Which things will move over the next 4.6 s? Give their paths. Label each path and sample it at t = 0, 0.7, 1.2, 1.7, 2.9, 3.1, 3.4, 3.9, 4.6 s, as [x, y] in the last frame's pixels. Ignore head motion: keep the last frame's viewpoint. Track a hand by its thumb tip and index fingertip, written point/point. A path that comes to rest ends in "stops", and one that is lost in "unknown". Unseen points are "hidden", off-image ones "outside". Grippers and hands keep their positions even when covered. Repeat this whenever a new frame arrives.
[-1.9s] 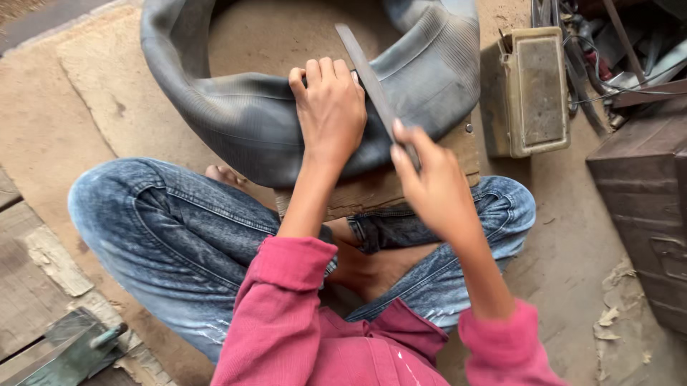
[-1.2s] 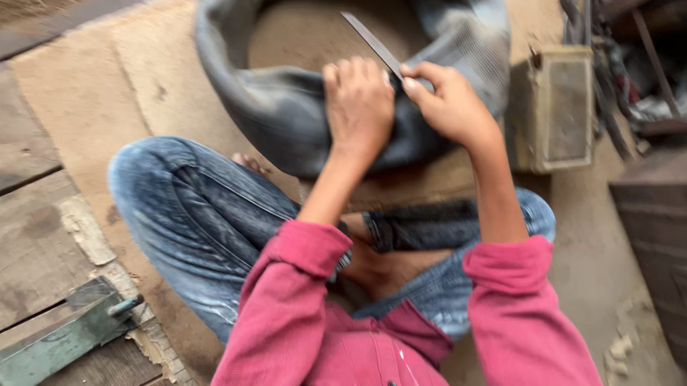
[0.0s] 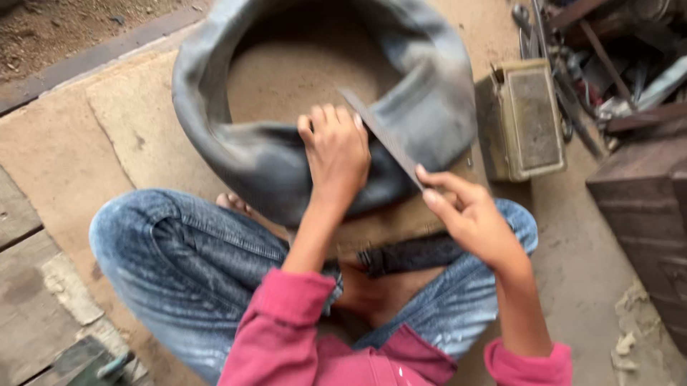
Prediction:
long metal rasp file: [389, 143] [371, 105] [376, 105] [376, 104] [393, 127] [406, 175] [382, 109] [384, 122] [385, 117]
gray rubber inner tube: [322, 99] [333, 104] [333, 98] [333, 100] [346, 104] [342, 107] [343, 107] [342, 102] [340, 99]
left hand: [359, 119]/[347, 120] [372, 136]/[360, 129] [371, 132]/[360, 129] [379, 129]/[368, 128] [375, 138]/[362, 136] [373, 143]/[361, 141] [374, 137]/[362, 135] [375, 140]/[363, 138] [377, 135]/[363, 132]
right hand: [430, 196]/[420, 172] [395, 146]/[392, 131] [394, 147]/[398, 129] [402, 145]/[399, 134] [413, 173]/[416, 153] [426, 232]/[429, 211] [393, 139]/[394, 119] [396, 169]/[398, 138] [403, 161]/[407, 133]

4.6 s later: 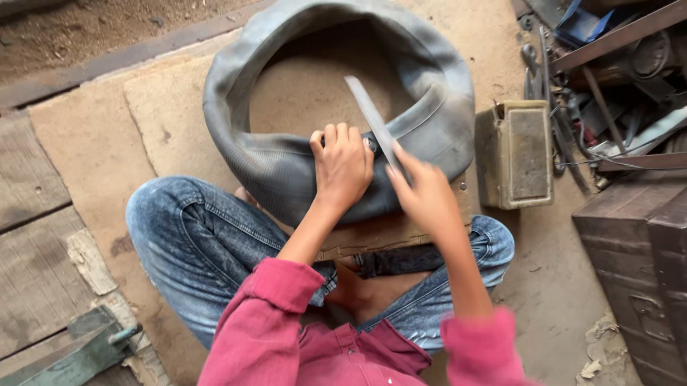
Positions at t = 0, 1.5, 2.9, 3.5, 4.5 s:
long metal rasp file: [378, 128] [372, 116] [379, 135] [369, 120] [391, 159]
right hand: [392, 168]/[398, 143] [386, 154]/[390, 146] [391, 176]/[393, 163] [380, 148]/[382, 136] [402, 214]/[409, 183]

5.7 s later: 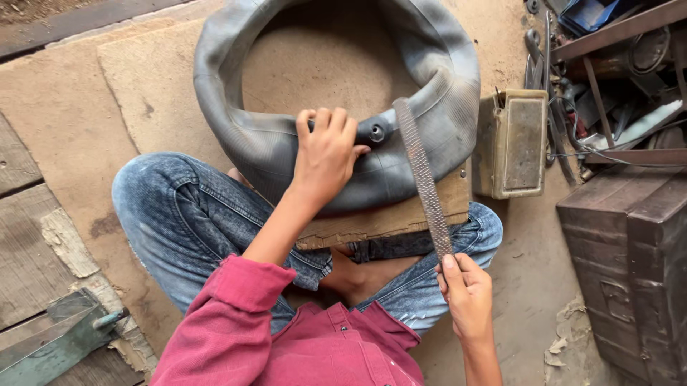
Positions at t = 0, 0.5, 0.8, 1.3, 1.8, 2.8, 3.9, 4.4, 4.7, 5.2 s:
long metal rasp file: [424, 182] [399, 186] [376, 133] [381, 109] [381, 116] [363, 93] [382, 101] [376, 94] [387, 172] [384, 169]
gray rubber inner tube: [336, 92] [337, 96] [332, 97] [333, 93] [339, 94] [338, 94] [362, 92] [354, 97] [345, 85] [345, 85]
left hand: [366, 147]/[351, 130] [358, 144]/[353, 137] [355, 142]/[352, 138] [354, 142]/[357, 134] [355, 144]/[360, 138] [346, 147]/[353, 137] [360, 142]/[364, 138] [359, 146]/[362, 144] [354, 144]/[360, 135] [353, 145]/[361, 139]
right hand: [448, 258]/[438, 269] [415, 257]/[410, 273] [397, 207]/[392, 229] [404, 180]/[396, 205] [397, 182]/[391, 207] [382, 152]/[378, 176] [403, 162]/[393, 185] [390, 146]/[383, 171] [406, 236]/[401, 261] [407, 235]/[402, 263]

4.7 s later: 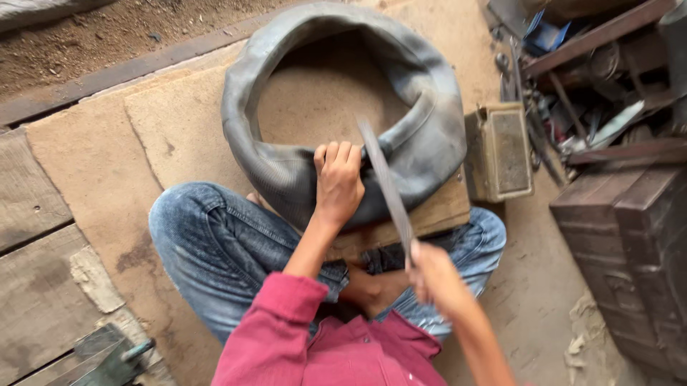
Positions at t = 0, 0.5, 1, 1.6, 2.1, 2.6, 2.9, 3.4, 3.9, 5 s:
long metal rasp file: [388, 188] [384, 185] [394, 204] [379, 153] [372, 140] [375, 143] [393, 177] [390, 183] [400, 159] [396, 176]
left hand: [355, 164]/[360, 156] [355, 166]/[362, 159] [357, 170]/[367, 155] [357, 172]/[364, 166] [354, 171]/[363, 161] [356, 179]/[360, 172] [353, 179]/[360, 168] [356, 177]/[363, 168] [357, 174]/[365, 162] [368, 177]/[361, 168]
right hand: [413, 244]/[411, 268] [413, 242]/[412, 269] [417, 263]/[417, 289] [397, 212]/[399, 235] [395, 204]/[395, 222] [393, 202]/[395, 217] [414, 241]/[411, 264] [418, 241]/[416, 261] [426, 224]/[425, 245] [423, 231]/[417, 255]

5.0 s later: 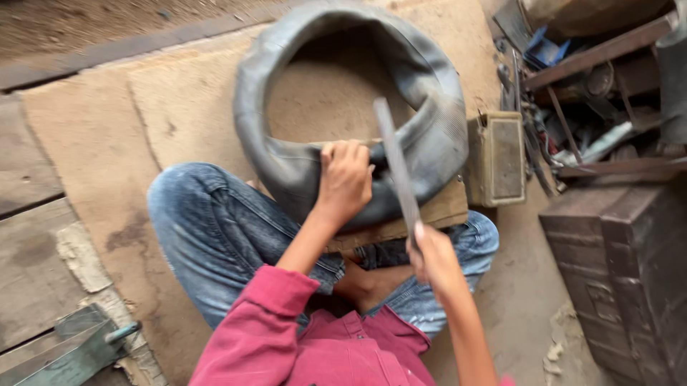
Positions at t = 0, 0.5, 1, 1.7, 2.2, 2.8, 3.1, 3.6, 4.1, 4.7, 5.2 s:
long metal rasp file: [399, 172] [422, 163] [374, 151] [381, 135] [372, 119] [373, 108] [380, 167] [395, 213] [385, 186] [391, 194] [402, 183]
left hand: [372, 170]/[366, 161] [376, 166]/[362, 152] [363, 168]/[362, 165] [364, 161]/[362, 155] [367, 166]/[365, 159] [360, 159]/[359, 153] [357, 157]/[358, 153] [365, 163]/[361, 157] [359, 163]/[361, 158] [355, 165]/[358, 156] [365, 159]/[365, 155]
right hand: [422, 227]/[414, 251] [435, 238]/[422, 246] [389, 220]/[397, 189] [397, 200]/[406, 169] [383, 164]/[389, 133] [377, 149]/[388, 122] [403, 228]/[406, 193] [405, 267]/[416, 234] [402, 248]/[407, 219] [416, 245]/[419, 212] [421, 242]/[422, 210]

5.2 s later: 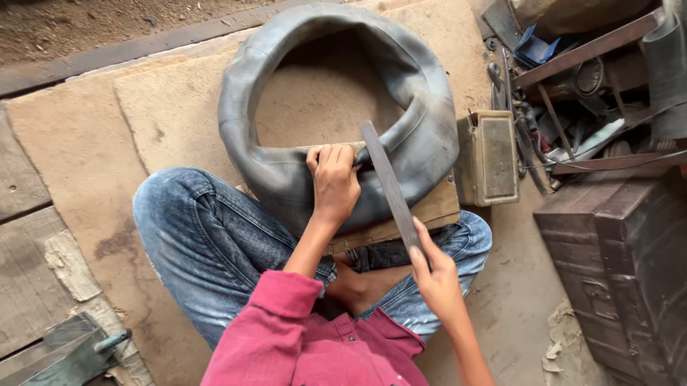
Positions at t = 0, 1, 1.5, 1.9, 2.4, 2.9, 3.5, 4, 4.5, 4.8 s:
long metal rasp file: [391, 190] [374, 135] [372, 117] [360, 107] [366, 121] [368, 146] [370, 134] [370, 156] [369, 171] [383, 123]
right hand: [410, 248]/[411, 216] [386, 193]/[393, 166] [382, 158]/[388, 133] [374, 140]/[373, 119] [377, 160]/[381, 138] [380, 204]/[386, 179] [379, 188]/[387, 164] [381, 214]/[389, 189] [381, 235]/[383, 209] [386, 167]/[394, 144]

